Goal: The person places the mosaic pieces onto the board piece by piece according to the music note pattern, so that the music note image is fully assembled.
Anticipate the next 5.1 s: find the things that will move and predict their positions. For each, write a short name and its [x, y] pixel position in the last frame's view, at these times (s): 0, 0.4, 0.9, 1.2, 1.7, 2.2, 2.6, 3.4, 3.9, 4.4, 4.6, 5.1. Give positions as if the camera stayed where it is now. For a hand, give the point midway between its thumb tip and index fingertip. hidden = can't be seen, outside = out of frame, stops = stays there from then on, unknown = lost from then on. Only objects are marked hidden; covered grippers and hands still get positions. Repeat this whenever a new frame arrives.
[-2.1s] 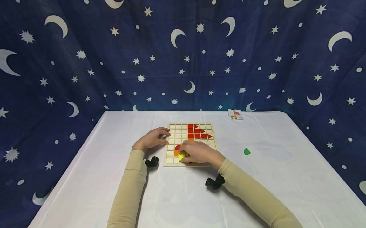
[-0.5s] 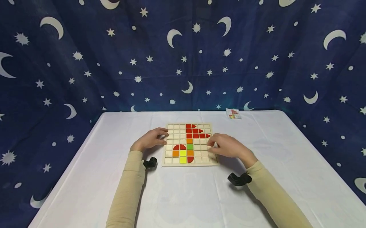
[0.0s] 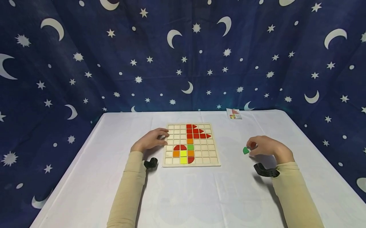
green quarter-circle mosaic piece: [246, 151] [240, 150] [236, 148] [234, 147] [233, 149] [234, 149] [233, 149] [235, 148] [233, 151] [232, 150] [230, 149] [212, 148]
right hand: [250, 153] [242, 152] [239, 151] [237, 149] [236, 151] [236, 152] [235, 152] [239, 149] [234, 153] [232, 152] [230, 151] [213, 150]

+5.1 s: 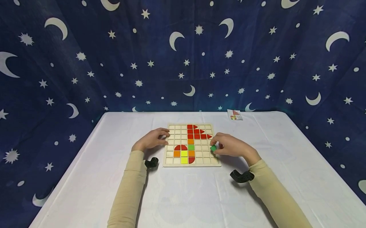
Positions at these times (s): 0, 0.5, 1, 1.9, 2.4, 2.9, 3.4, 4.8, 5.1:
green quarter-circle mosaic piece: [213, 148] [194, 155] [178, 159] stops
right hand: [214, 151] [194, 159] [179, 162] [179, 164] stops

